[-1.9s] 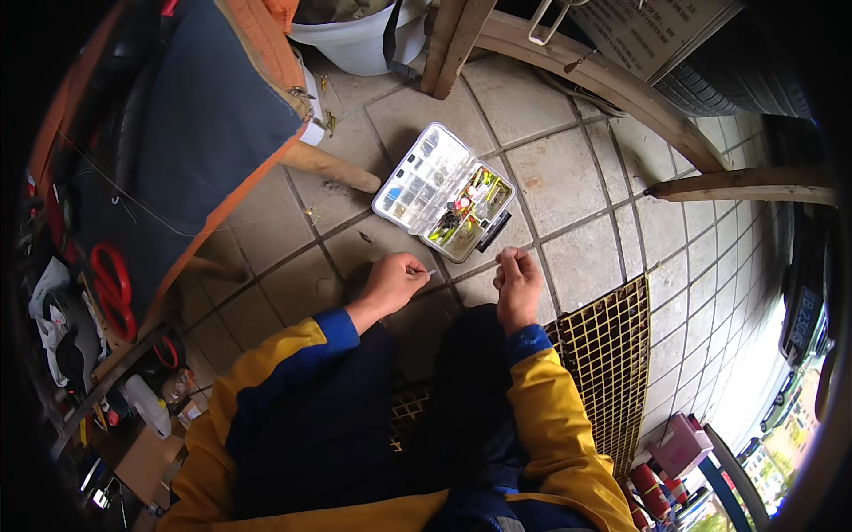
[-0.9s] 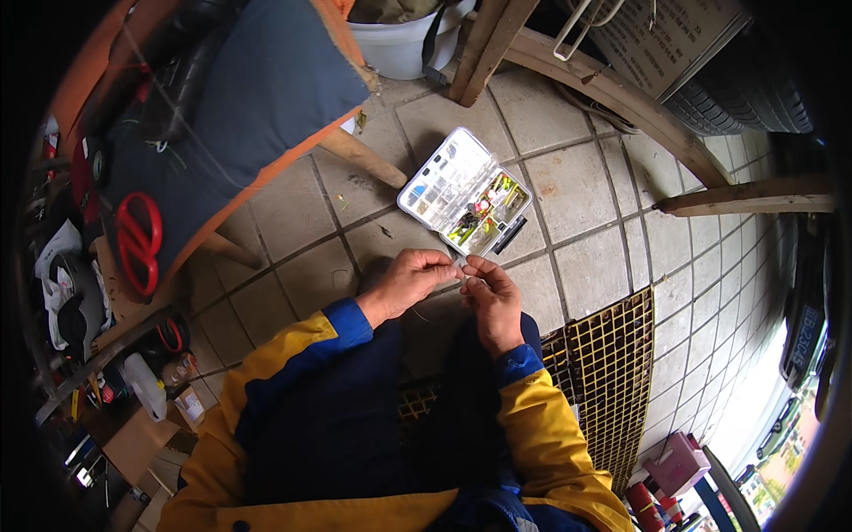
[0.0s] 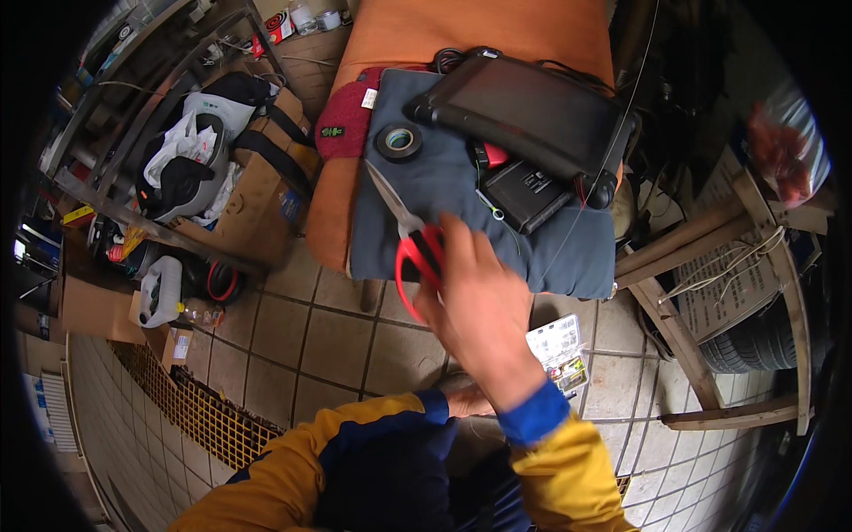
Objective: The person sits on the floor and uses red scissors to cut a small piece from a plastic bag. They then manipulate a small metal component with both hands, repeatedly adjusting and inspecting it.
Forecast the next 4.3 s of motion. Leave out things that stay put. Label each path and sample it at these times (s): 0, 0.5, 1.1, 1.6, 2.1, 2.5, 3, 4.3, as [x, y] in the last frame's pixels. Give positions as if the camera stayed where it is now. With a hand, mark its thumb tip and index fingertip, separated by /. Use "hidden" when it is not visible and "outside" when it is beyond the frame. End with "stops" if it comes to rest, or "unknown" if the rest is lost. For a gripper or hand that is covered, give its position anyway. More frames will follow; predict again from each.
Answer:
red-handled scissors: [417, 241] [523, 456] [517, 440] [518, 438] [517, 439] [518, 440] [511, 443] [466, 214]
thin fishing line: [583, 210] [492, 216] [450, 242] [448, 242] [451, 242] [454, 244] [457, 218] [460, 239]
left hand: [509, 391]/[513, 396] [517, 393]/[513, 405] [517, 404]/[515, 413] [518, 400]/[521, 408] [519, 399]/[528, 404] [518, 400]/[523, 406] [517, 397]/[521, 400] [513, 413]/[510, 419]
right hand: [436, 284]/[449, 227] [505, 455]/[529, 434] [505, 438]/[521, 424] [507, 438]/[524, 424] [505, 437]/[516, 424] [503, 439]/[508, 426] [499, 447]/[506, 432] [513, 418]/[513, 414]

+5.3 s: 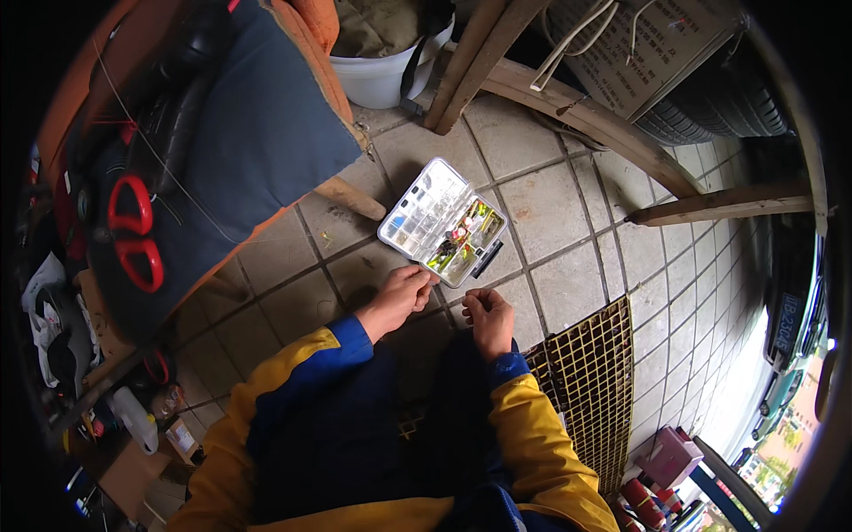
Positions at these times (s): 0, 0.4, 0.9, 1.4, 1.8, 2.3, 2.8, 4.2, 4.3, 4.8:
plastic tackle box: [443, 223] [446, 223] [445, 223] [442, 224] [441, 225] [440, 226] [460, 238] [422, 288] [423, 291] [429, 279]
thin fishing line: [200, 213] [160, 199] [155, 216] [151, 241] [149, 244] [146, 248] [132, 218] [174, 176] [188, 162] [213, 140]
left hand: [430, 273]/[437, 282] [431, 270]/[440, 276] [437, 285]/[450, 254] [436, 292]/[457, 253] [434, 289]/[466, 254] [400, 268]/[392, 272] [421, 268]/[423, 237] [417, 305]/[422, 299] [417, 309]/[422, 300] [416, 297]/[432, 291]
right hand: [469, 297]/[467, 295] [478, 301]/[476, 300] [474, 289]/[477, 274] [474, 287]/[476, 272] [476, 289]/[483, 269] [492, 282]/[482, 280] [486, 267]/[485, 272] [442, 293]/[449, 301] [438, 294]/[449, 293] [459, 315]/[450, 303]

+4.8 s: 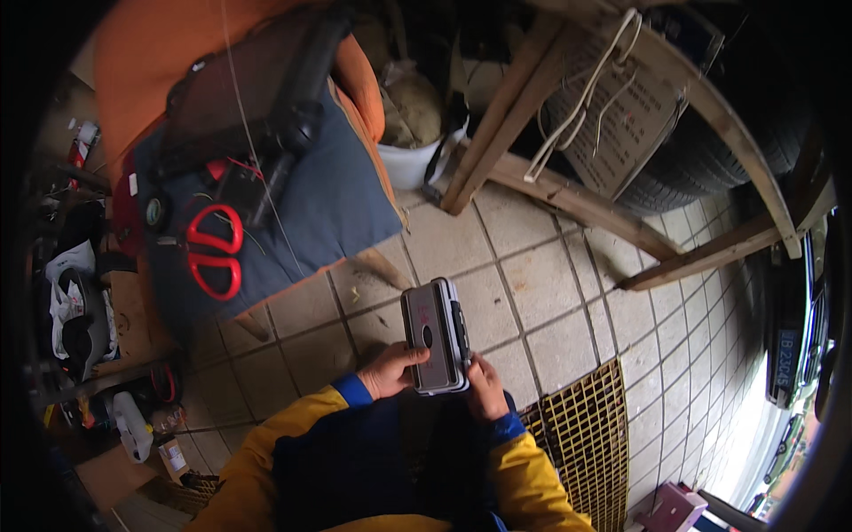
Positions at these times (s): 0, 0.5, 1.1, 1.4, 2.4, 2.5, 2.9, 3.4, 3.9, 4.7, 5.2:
plastic tackle box: [437, 336] [497, 153] hidden hidden hidden hidden hidden hidden hidden hidden hidden
thin fishing line: [266, 193] [263, 76] [391, 12] [433, 40] [296, 82] [271, 64] [105, 250] [266, 380] [261, 263] [260, 243] [251, 243]
left hand: [425, 350]/[439, 348] [468, 354]/[472, 367] [387, 375]/[391, 396] [369, 372]/[374, 390] [386, 352]/[395, 381] [382, 349]/[392, 379] [302, 411]/[336, 448] [381, 450]/[395, 467] [450, 416]/[464, 444] [462, 436]/[488, 461] [473, 475]/[481, 474]
right hand: [461, 367]/[454, 358] [518, 214]/[563, 203] outside [378, 20]/[386, 8] [507, 286]/[477, 293] [488, 391]/[481, 392] [460, 452]/[445, 444] outside [525, 469]/[521, 463] [448, 468]/[459, 454] [519, 460]/[507, 456]

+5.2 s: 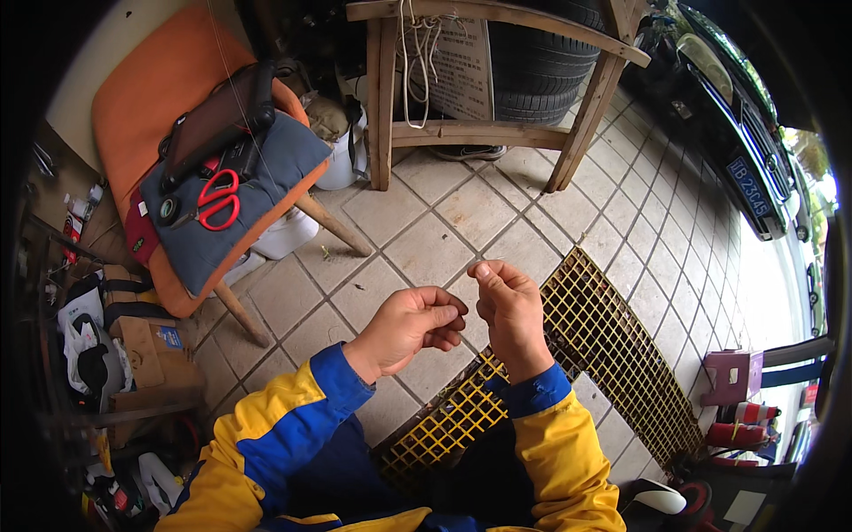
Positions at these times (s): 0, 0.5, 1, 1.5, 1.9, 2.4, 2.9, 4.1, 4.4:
thin fishing line: [253, 140] [246, 127] [251, 121] [246, 113] [245, 114] [243, 114] [252, 139] [248, 128] [253, 136]
left hand: [452, 308]/[462, 311] [455, 330]/[454, 333] [427, 319]/[431, 315] [418, 305]/[429, 303] [432, 294]/[438, 294] [432, 279]/[435, 282] [422, 273]/[426, 276] [457, 306]/[458, 309] [478, 319]/[477, 317]
right hand: [478, 267]/[469, 274] [444, 289]/[441, 299] [432, 292]/[430, 297] [447, 283]/[444, 292] [434, 303]/[435, 306] [430, 319]/[435, 319] [556, 262]/[550, 247] [489, 283]/[476, 277] [499, 286]/[491, 289]

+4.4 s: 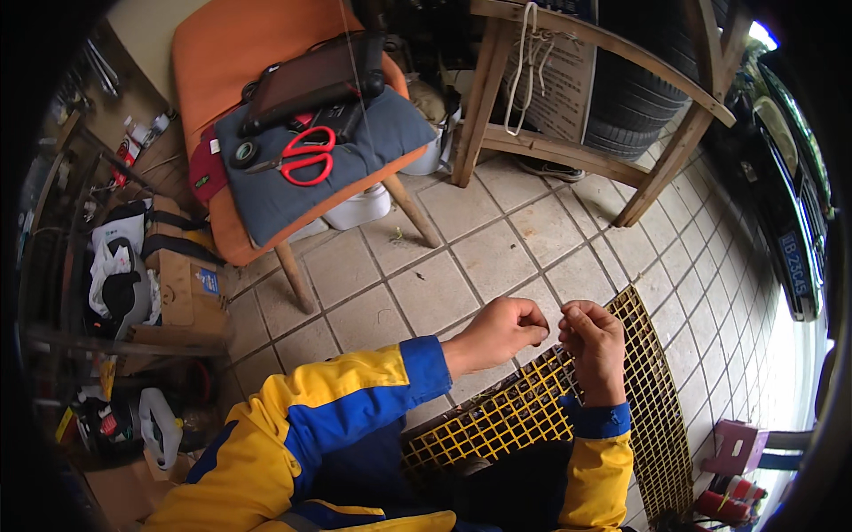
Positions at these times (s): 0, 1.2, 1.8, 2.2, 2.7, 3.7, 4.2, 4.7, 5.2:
thin fishing line: [361, 100] [364, 114] [369, 107] [373, 110] [373, 113] [366, 106] [373, 104] stops
small metal fishing component: hidden hidden hidden hidden hidden hidden [543, 299] [533, 313] [523, 326]
left hand: [545, 334]/[544, 333] [534, 319]/[535, 304] [535, 299]/[531, 297] [536, 301]/[535, 301] stops
right hand: [573, 308]/[564, 309] [525, 324]/[522, 333] [558, 309]/[553, 307] [557, 309]/[551, 301] [556, 306]/[549, 298] [551, 308]/[547, 303] [548, 311]/[544, 293] [549, 305]/[544, 302] [591, 288]/[578, 292]

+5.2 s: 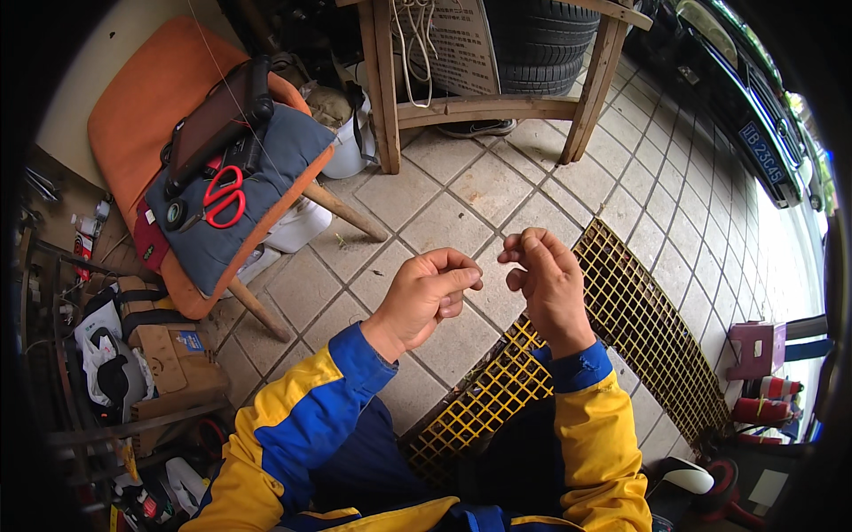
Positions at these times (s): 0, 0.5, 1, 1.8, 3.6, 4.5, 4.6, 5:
thin fishing line: [252, 133] [252, 131] [255, 136] [250, 142] [280, 149] [259, 140] [260, 149] [249, 135]
small metal fishing component: [470, 295] [465, 310] [471, 308] hidden hidden hidden hidden [516, 322]
left hand: [472, 272]/[473, 272] [465, 271]/[477, 280] [474, 261]/[497, 285] [424, 230]/[444, 219] [384, 195]/[398, 203] [425, 243]/[436, 217] [460, 276]/[474, 247] [510, 340]/[515, 332]
right hand: [531, 234]/[517, 242] [594, 217]/[591, 230] [604, 154]/[595, 164] [632, 113]/[598, 110] [824, 337]/[807, 373] [619, 273]/[620, 232] [533, 289]/[536, 250] [516, 327]/[507, 304]

